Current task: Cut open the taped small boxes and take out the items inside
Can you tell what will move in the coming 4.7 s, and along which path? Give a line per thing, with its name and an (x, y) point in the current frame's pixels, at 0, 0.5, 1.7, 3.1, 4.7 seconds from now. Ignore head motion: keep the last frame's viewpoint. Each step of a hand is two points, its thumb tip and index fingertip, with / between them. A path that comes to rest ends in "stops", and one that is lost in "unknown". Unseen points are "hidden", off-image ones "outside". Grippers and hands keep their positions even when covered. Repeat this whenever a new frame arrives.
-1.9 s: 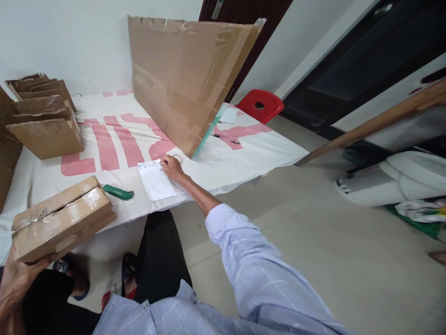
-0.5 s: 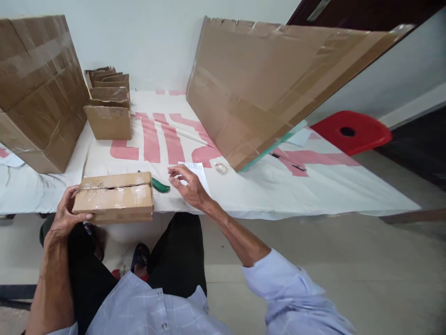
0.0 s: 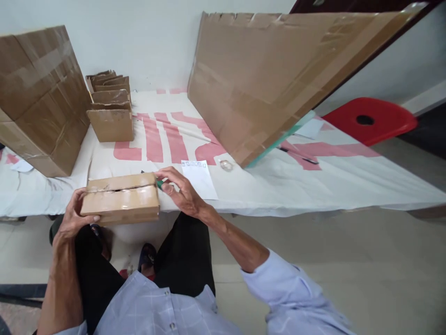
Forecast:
small cardboard box: (121, 199) (131, 203) (133, 201) stops
left hand: (101, 217)/(88, 192) (107, 213)/(101, 198) (111, 213)/(108, 196) (115, 215)/(108, 194) (117, 216)/(110, 194)
right hand: (161, 188)/(151, 177) (164, 181)/(162, 177) (160, 183)/(161, 188) (152, 183)/(154, 187) unknown

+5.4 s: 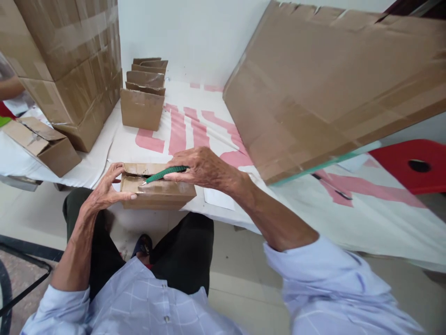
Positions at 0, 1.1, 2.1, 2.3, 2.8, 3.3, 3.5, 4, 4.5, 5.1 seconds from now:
small cardboard box: (157, 186) (164, 181) (159, 187) (160, 188) (163, 187) (161, 188) (161, 188) (166, 192) (186, 195) (186, 195)
green utility knife: (166, 173) (197, 175) (200, 182) stops
red snack packet: hidden hidden (158, 188) (158, 188) (158, 188) (153, 190) (153, 190) (157, 189) (173, 168) (176, 144)
left hand: (136, 197)/(132, 174) (138, 194)/(130, 156) (131, 214)/(127, 162) (129, 211)/(129, 164) (140, 210)/(129, 160) (140, 211)/(131, 161) (141, 212)/(131, 161) (143, 207)/(135, 161) (153, 184)/(147, 139) (147, 148)/(134, 116)
right hand: (166, 174)/(168, 175) (200, 173)/(197, 172) (176, 205)/(170, 211) (171, 216)/(169, 214) (162, 190)/(162, 186) (164, 185)/(159, 182) (162, 188)/(159, 183) (161, 178)/(164, 184) (184, 148)/(184, 156) (197, 137)/(198, 122)

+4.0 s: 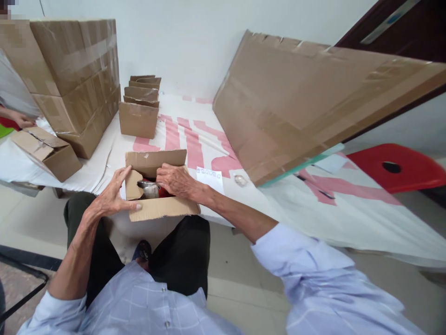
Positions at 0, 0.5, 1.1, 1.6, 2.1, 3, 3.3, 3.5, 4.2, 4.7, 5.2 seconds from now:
small cardboard box: (160, 187) (174, 185) (174, 185) (174, 185) (174, 185) (162, 185) (161, 184) (160, 183) (165, 181) (125, 150) (108, 150)
red snack packet: (153, 189) (165, 166) (167, 147) (159, 148) (166, 122) (95, 156) (101, 160) (101, 158) (101, 158) (87, 170) (88, 173)
left hand: (141, 207)/(133, 165) (150, 184)/(144, 144) (144, 152)/(133, 125) (141, 152)/(130, 132) (147, 137)/(139, 120) (93, 159)/(88, 156) (96, 167)/(90, 160) (115, 171)/(111, 160) (149, 205)/(149, 190) (106, 188)/(105, 176) (103, 188)/(101, 176)
right hand: (157, 180)/(161, 187) (177, 152)/(177, 159) (186, 142)/(188, 130) (168, 145)/(168, 150) (183, 127)/(175, 130) (174, 209)/(168, 192) (172, 211)/(167, 195) (171, 211)/(166, 197) (166, 202)/(167, 199) (124, 169)/(129, 166) (106, 167)/(111, 165)

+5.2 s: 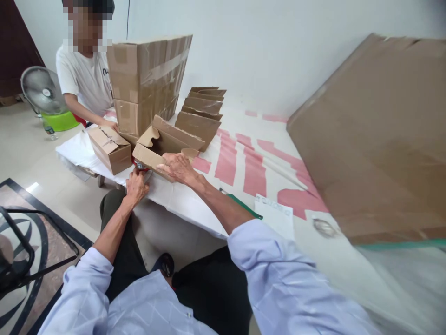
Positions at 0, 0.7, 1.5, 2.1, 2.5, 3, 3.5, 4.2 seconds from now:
small cardboard box: (166, 149) (166, 148) (215, 173) (219, 183) (194, 146) (189, 132) (195, 119) (195, 119)
red snack packet: (139, 167) (144, 166) (156, 151) (192, 141) (192, 141) (192, 141) (192, 141) hidden
small white label: hidden hidden hidden hidden (144, 159) (156, 167) (158, 163) (228, 212)
left hand: (147, 184)/(147, 172) (151, 176)/(150, 165) (152, 161)/(154, 149) (173, 125)/(176, 111) (146, 159)/(149, 157) (153, 171)/(159, 166) (162, 165)/(162, 167) (233, 216)/(225, 214)
right hand: (157, 165)/(161, 164) (175, 157)/(172, 157) (224, 198)/(216, 179) (235, 216)/(222, 197) (208, 160)/(198, 161) (200, 138)/(196, 138) (191, 151)/(193, 143) (230, 210)/(227, 212)

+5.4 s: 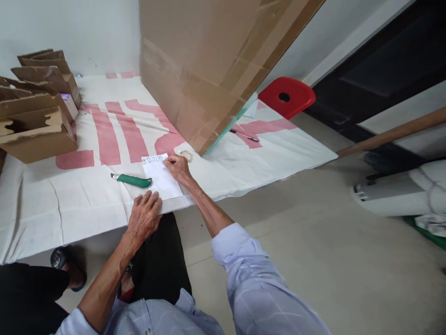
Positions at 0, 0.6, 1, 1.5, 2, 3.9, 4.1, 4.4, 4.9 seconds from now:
small white label: (166, 161) (147, 164) hidden hidden hidden hidden hidden hidden hidden
left hand: (158, 214)/(162, 201) (159, 214)/(164, 203) (158, 214)/(163, 204) (159, 216)/(160, 201) (107, 249)/(110, 240) (69, 304)/(68, 302) (67, 310)/(63, 316) (62, 326)/(57, 334) outside
right hand: (163, 162)/(164, 164) (146, 165)/(146, 169) (147, 167)/(147, 170) (142, 173)/(141, 174) (123, 194)/(123, 188) (122, 269)/(120, 272) unknown

